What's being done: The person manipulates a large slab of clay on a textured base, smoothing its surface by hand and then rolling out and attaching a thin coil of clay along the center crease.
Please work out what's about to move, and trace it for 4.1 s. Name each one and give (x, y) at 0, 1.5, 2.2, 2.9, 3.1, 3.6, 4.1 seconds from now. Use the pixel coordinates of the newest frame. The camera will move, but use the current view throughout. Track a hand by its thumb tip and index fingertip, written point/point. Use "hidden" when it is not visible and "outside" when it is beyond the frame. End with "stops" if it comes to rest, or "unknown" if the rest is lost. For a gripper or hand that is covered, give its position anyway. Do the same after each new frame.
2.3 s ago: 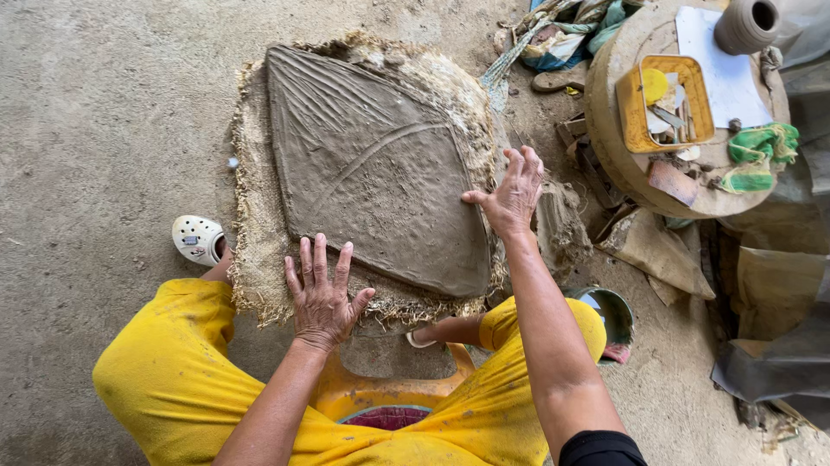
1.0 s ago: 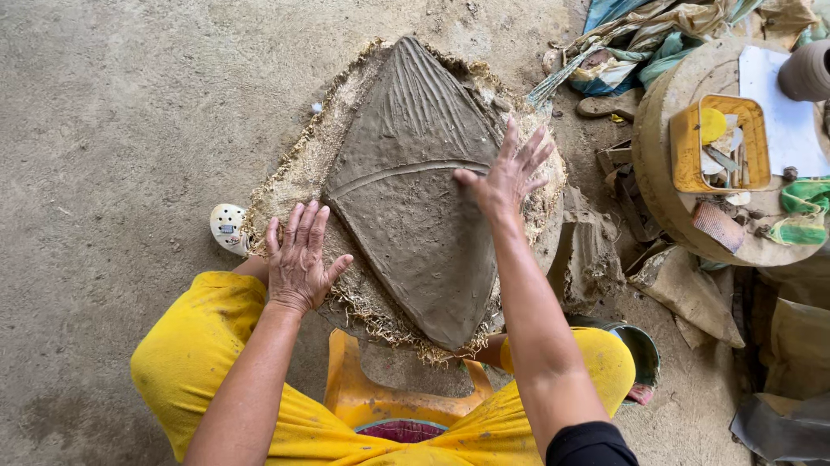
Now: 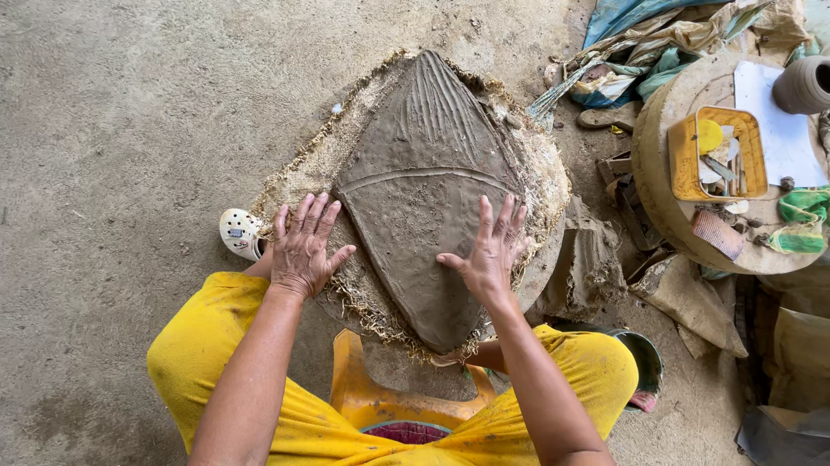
left hand: (354, 247)/(334, 201) (414, 283)/(376, 233) (394, 272)/(372, 231) (369, 239)/(340, 207) (347, 246)/(315, 216) (369, 286)/(334, 261) (397, 312)/(374, 300)
right hand: (437, 258)/(492, 190) (412, 246)/(465, 180) (505, 181)/(556, 125) (430, 256)/(455, 219) (445, 260)/(486, 214) (434, 255)/(469, 217) (430, 233)/(460, 194)

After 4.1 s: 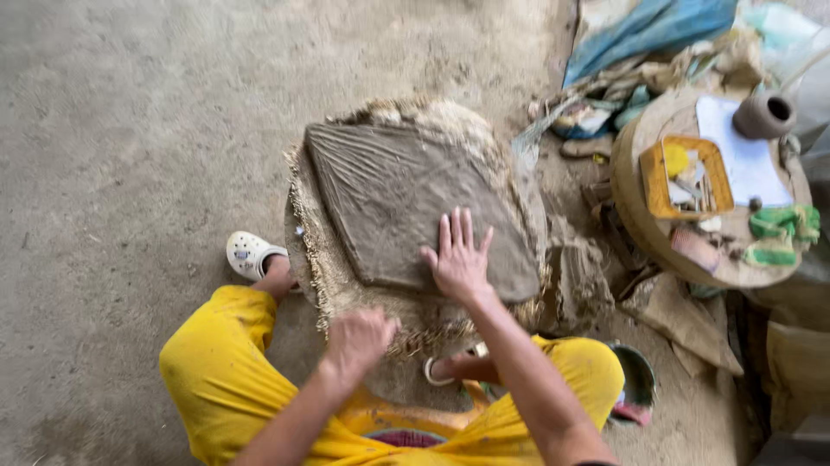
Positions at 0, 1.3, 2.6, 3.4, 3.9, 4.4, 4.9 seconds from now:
diamond-shaped clay slab: (415, 210) (412, 222) (433, 224) (427, 231) (422, 240) (425, 237) (426, 233)
frayed burlap mat: (412, 224) (414, 230) (429, 234) (425, 244) (426, 248) (427, 245) (425, 241)
round pottery turntable: (416, 228) (417, 225) (427, 238) (424, 244) (424, 251) (426, 248) (424, 243)
left hand: (391, 323)/(370, 313) (386, 249)/(365, 211) (314, 275)/(299, 273) (339, 320)/(317, 320) (363, 256)/(330, 221) (362, 258)/(326, 217) (361, 226)/(327, 191)
right hand: (420, 247)/(447, 212) (429, 210)/(460, 177) (333, 187)/(358, 147) (307, 180)/(327, 131) (422, 199)/(442, 171) stops

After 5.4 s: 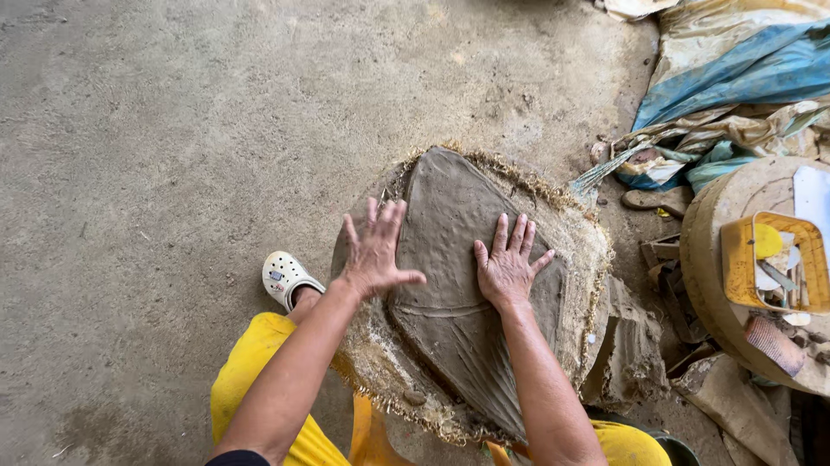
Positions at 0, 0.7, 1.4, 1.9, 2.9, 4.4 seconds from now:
diamond-shaped clay slab: (476, 285) (470, 288) (469, 287) (474, 288) (488, 278) (499, 283)
frayed burlap mat: (475, 293) (470, 296) (477, 293) (482, 294) (492, 284) (487, 278)
round pottery turntable: (472, 294) (470, 298) (471, 296) (470, 295) (485, 292) (492, 292)
left hand: (423, 278)/(394, 201) (413, 229)/(366, 169) (392, 197)/(377, 172) (372, 200)/(376, 184) (355, 271)/(350, 252) (456, 418)/(421, 374)
right hand: (479, 242)/(507, 216) (472, 245)/(497, 216) (462, 247)/(478, 211) (459, 252)/(471, 213) (443, 295)/(458, 253) (470, 414)/(511, 380)

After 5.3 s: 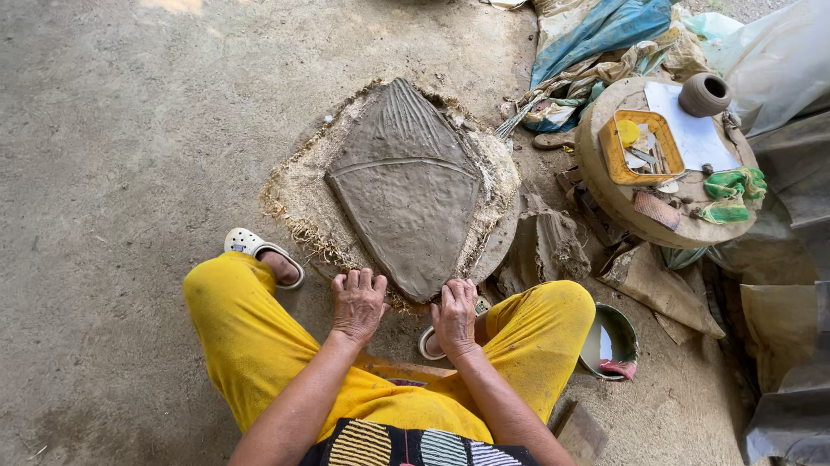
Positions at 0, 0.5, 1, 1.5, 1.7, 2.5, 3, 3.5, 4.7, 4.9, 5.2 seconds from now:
diamond-shaped clay slab: (405, 188) (402, 188) (403, 186) (405, 185) (405, 188) (397, 208) stops
frayed burlap mat: (393, 190) (390, 192) (392, 192) (398, 197) (403, 203) (395, 210) (399, 220) (391, 214) stops
round pottery turntable: (406, 195) (403, 197) (402, 196) (398, 196) (403, 200) (395, 204) (400, 212) (393, 204) stops
left hand: (385, 305)/(378, 282) (386, 307)/(378, 285) (403, 303)/(399, 289) (453, 284)/(444, 269) (389, 216)/(366, 177) (387, 193)/(381, 156) (393, 201)/(373, 173) (430, 202)/(419, 166) stops
right hand: (435, 306)/(443, 286) (432, 306)/(435, 297) (458, 311)/(466, 318) (505, 290)/(509, 282) (517, 272)/(519, 266) (495, 203)/(494, 199) (483, 187)/(483, 185) (442, 115)/(431, 108) (437, 119)/(428, 116) (439, 121)/(431, 118) (440, 124)/(433, 122)

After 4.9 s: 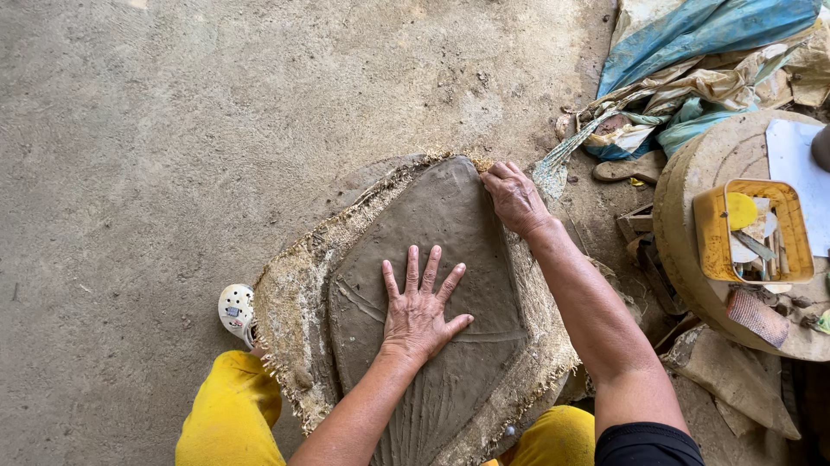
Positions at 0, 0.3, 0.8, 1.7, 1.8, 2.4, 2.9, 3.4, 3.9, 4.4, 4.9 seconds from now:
small scrap of clay: hidden hidden hidden hidden hidden (523, 254) (564, 273) (546, 261) (530, 239) (532, 254) (527, 255)
left hand: (473, 320)/(462, 263) (472, 319)/(463, 263) (472, 320)/(464, 263) (472, 322)/(463, 266) (471, 322)/(463, 266) (471, 322)/(463, 266) (471, 322)/(462, 267) (475, 319)/(460, 267) (316, 249)/(308, 223) (334, 207)/(355, 194) (344, 177)/(358, 165)
right hand: (493, 184)/(482, 178) (494, 190)/(485, 185) (503, 207)/(490, 198) (519, 242)/(502, 230) (519, 246)/(504, 235) (529, 278)/(513, 265) (578, 267)/(563, 266) (537, 263)/(533, 270) (529, 239)/(520, 234) (525, 254)/(526, 251) (516, 254)/(519, 241)

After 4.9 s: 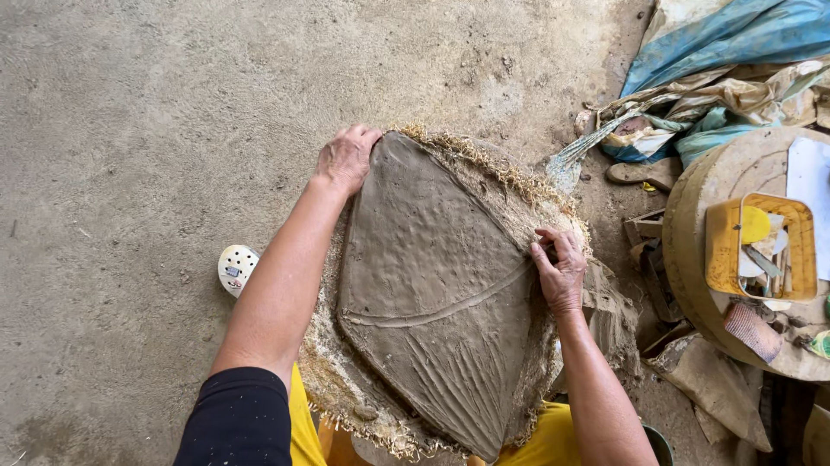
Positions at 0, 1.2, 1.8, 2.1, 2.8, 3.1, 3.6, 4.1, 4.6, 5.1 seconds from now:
diamond-shaped clay slab: (438, 294) (438, 290) (438, 290) (438, 290) (438, 290) (438, 290) (438, 290) (438, 290) (433, 282) (450, 276)
frayed burlap mat: (438, 298) (438, 293) (438, 293) (438, 293) (438, 293) (438, 293) (438, 293) (438, 293) (438, 286) (449, 283)
small scrap of clay: (545, 246) (541, 248) (543, 247) (542, 248) (541, 247) (542, 246) (542, 245) (541, 246) (544, 254) (577, 299)
left hand: (365, 148)/(380, 137) (350, 164)/(365, 159) (356, 172)/(369, 170) (360, 179)/(367, 177) (357, 180)/(365, 184) (346, 191)/(362, 188) (337, 197)/(358, 199) (321, 221)/(338, 207) (378, 170)/(367, 140) (377, 296)/(374, 296)
right hand: (533, 244)/(538, 231) (529, 250)/(535, 234) (530, 250)/(537, 235) (529, 249)/(535, 235) (528, 249)/(534, 235) (528, 247)/(535, 233) (528, 246)/(535, 232) (528, 249)/(536, 233) (531, 258)/(540, 242) (586, 289)/(582, 285)

